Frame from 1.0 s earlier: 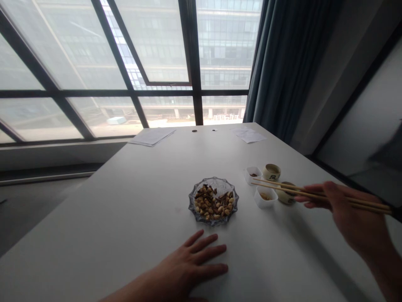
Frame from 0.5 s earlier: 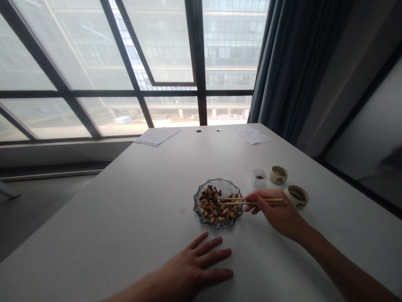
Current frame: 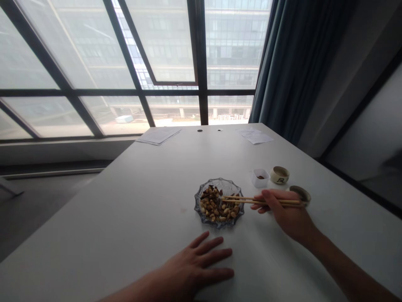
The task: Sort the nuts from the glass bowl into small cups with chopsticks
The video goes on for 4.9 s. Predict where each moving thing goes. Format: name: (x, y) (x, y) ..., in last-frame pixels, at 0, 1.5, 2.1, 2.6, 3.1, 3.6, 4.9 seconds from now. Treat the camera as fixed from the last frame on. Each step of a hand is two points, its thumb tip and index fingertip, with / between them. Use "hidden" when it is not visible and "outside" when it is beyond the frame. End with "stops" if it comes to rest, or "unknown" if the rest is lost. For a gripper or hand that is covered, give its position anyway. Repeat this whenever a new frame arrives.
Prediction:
pair of wooden chopsticks: (263, 201) (261, 212) (263, 212) (261, 211) (317, 187) (325, 183) (263, 205)
right hand: (261, 192)/(255, 199) (260, 203)/(254, 212) (263, 203)/(257, 211) (262, 206)/(255, 210) (319, 177)/(310, 180) (327, 173)/(318, 179) (266, 198)/(258, 202)

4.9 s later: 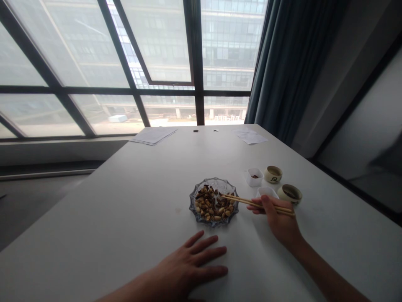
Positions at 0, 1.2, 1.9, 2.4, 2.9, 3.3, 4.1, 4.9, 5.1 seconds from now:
pair of wooden chopsticks: (256, 204) (256, 200) (251, 206) (252, 205) (253, 205) (252, 204) (279, 193) (254, 201) (247, 202)
right hand: (260, 197)/(252, 201) (262, 191)/(256, 197) (253, 197)/(246, 204) (254, 197)/(249, 204) (257, 196)/(250, 202) (252, 198)/(248, 204) (288, 185)/(276, 192) (256, 200)/(252, 203) (247, 201)/(243, 204)

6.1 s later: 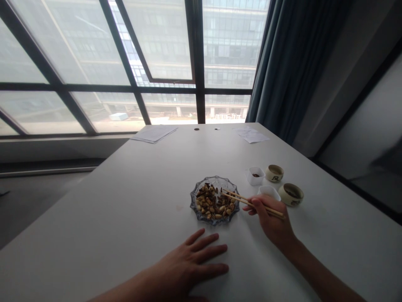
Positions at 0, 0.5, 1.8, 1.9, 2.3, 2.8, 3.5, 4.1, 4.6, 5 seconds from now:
pair of wooden chopsticks: (252, 204) (250, 206) (286, 189) (278, 192) (248, 204) (248, 205) (292, 186) (256, 207) (254, 205) (294, 186)
right hand: (252, 199)/(247, 205) (248, 203)/(245, 212) (288, 187)/(280, 188) (283, 190)/(273, 190) (246, 201)/(242, 207) (249, 203)/(243, 209) (295, 181)/(286, 185) (257, 199)/(249, 205) (258, 197)/(250, 203) (303, 178)/(289, 181)

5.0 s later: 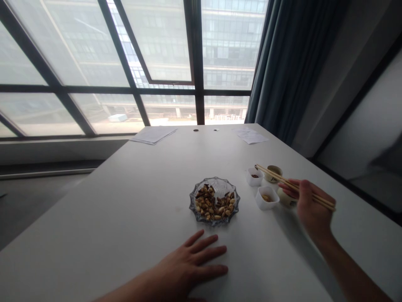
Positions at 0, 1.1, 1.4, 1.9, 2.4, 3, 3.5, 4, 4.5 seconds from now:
pair of wooden chopsticks: (293, 186) (254, 208) (256, 208) (255, 208) (253, 210) (288, 190) (277, 196) (250, 204) (272, 193)
right hand: (301, 178)/(288, 182) (257, 200)/(251, 211) (258, 199)/(252, 207) (255, 202)/(248, 208) (255, 203)/(247, 208) (296, 182)/(283, 186) (286, 188)/(273, 192) (254, 197)/(245, 203) (283, 185)/(269, 190)

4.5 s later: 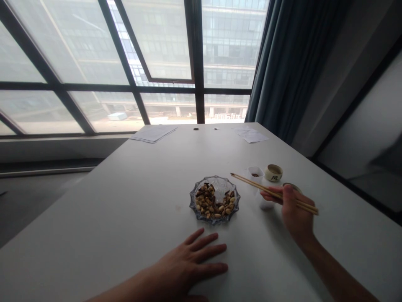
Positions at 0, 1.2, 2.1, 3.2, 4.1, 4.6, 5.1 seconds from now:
pair of wooden chopsticks: (273, 192) (259, 216) (254, 208) (266, 199) (316, 181) (313, 181) (273, 206)
right hand: (283, 184)/(270, 189) (256, 215)/(250, 225) (255, 205)/(247, 212) (271, 190)/(264, 195) (327, 171)/(312, 179) (324, 173)/(308, 179) (272, 198)/(265, 207)

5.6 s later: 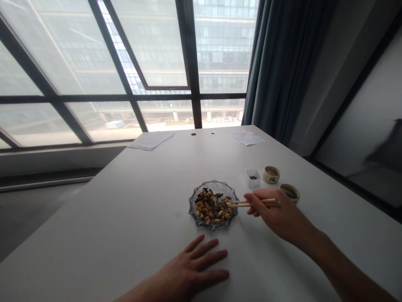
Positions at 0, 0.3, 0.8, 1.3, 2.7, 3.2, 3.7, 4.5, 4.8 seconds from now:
pair of wooden chopsticks: (254, 203) (259, 203) (332, 203) (291, 200) (309, 175) (267, 194) (252, 202) (291, 185) (287, 185)
right hand: (243, 195)/(248, 213) (255, 194)/(252, 209) (328, 191)/(318, 195) (285, 191)/(278, 197) (308, 165)/(303, 171) (269, 187)/(263, 192) (249, 195)/(248, 207) (295, 177)/(285, 184) (290, 177)/(282, 182)

